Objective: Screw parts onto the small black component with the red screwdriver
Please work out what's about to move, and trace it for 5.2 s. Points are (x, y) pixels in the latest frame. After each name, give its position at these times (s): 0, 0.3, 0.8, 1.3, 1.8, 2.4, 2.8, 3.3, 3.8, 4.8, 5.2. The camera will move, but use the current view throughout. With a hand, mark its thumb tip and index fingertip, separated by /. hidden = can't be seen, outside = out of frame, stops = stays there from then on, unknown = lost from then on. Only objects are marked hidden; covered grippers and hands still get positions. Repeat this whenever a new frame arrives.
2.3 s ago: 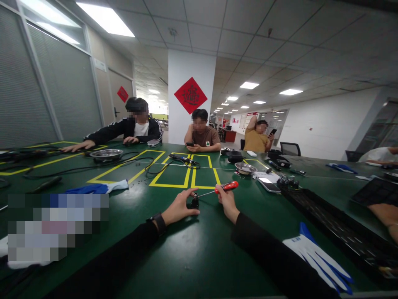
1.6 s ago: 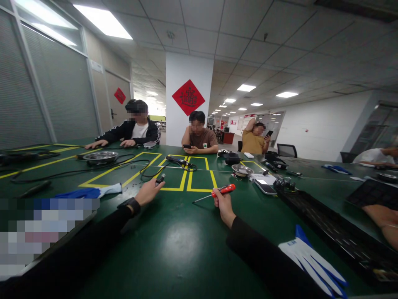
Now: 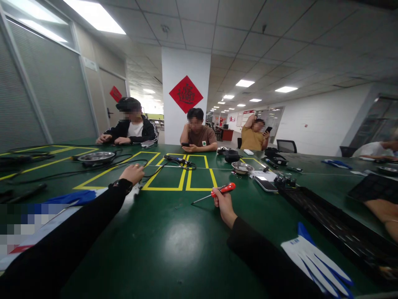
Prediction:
red-handled screwdriver: (217, 193) (217, 193) (217, 192) (219, 191) (220, 191) (215, 191) (209, 194) (206, 196) (208, 195) (211, 193) (212, 193)
small black component: hidden hidden (162, 174) (185, 195) (194, 210) (190, 210) stops
left hand: (142, 175)/(142, 178) (140, 175)/(141, 178) (169, 178)/(165, 173) (185, 195)/(191, 197) (200, 217)/(196, 207) (175, 193)/(177, 192) (178, 206)/(177, 202) (181, 207)/(179, 204) (180, 205)/(178, 206) (159, 182)/(152, 179) (172, 194)/(172, 187)
right hand: (215, 189)/(215, 194) (215, 189)/(215, 194) (215, 189)/(215, 194) (217, 189)/(216, 195) (216, 189)/(216, 195) (219, 187)/(214, 189) (213, 190)/(209, 191) (209, 193)/(206, 194) (211, 192)/(207, 193) (216, 189)/(212, 191) (217, 189)/(214, 191)

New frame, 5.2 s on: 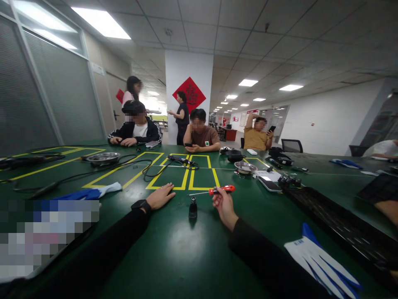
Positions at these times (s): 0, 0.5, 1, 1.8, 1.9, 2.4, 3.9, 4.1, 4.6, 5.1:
red-handled screwdriver: (215, 191) (216, 191) (214, 193) (214, 192) (214, 193) (216, 193) (207, 195) (208, 195) (211, 193) (218, 192)
left hand: (175, 192)/(175, 185) (182, 202)/(184, 193) (185, 203)/(189, 200) (185, 192)/(190, 198) (185, 194)/(188, 200) (184, 190)/(188, 195) (184, 200)/(185, 196) (183, 201)/(185, 197) (183, 200)/(185, 198) (187, 200)/(192, 200)
right hand: (220, 187)/(217, 189) (220, 188)/(217, 190) (218, 189)/(215, 191) (217, 189)/(215, 190) (217, 189)/(216, 191) (220, 190)/(218, 193) (211, 192)/(208, 193) (211, 192)/(208, 193) (216, 190)/(213, 190) (223, 188)/(220, 190)

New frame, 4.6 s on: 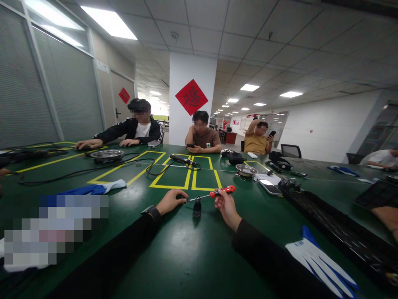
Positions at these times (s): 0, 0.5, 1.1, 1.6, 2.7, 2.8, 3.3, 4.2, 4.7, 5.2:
red-handled screwdriver: (215, 194) (222, 193) (221, 192) (221, 192) (209, 211) stops
left hand: (187, 199)/(188, 197) (192, 199)/(196, 200) (190, 197)/(192, 194) (192, 196)/(192, 198) (189, 192)/(192, 191) (190, 192)/(192, 191) (194, 201)/(194, 193) (196, 212)/(203, 193) stops
right hand: (220, 190)/(217, 191) (227, 189)/(224, 191) (227, 190)/(224, 191) (226, 189)/(223, 192) (212, 206)/(205, 204) (214, 203)/(207, 199) (203, 207)/(197, 202) (201, 210)/(196, 209) stops

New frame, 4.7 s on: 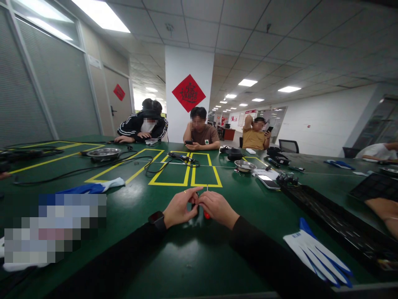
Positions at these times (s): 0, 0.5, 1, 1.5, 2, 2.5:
left hand: (196, 207)/(203, 189) (195, 207)/(204, 191) (196, 205)/(204, 190) (197, 207)/(200, 184) (199, 212)/(199, 202) (200, 211)/(197, 204)
right hand: (200, 206)/(198, 206) (201, 205)/(199, 204) (201, 203)/(201, 204) (204, 199)/(204, 199) (200, 204)/(201, 204) (199, 206)/(201, 206)

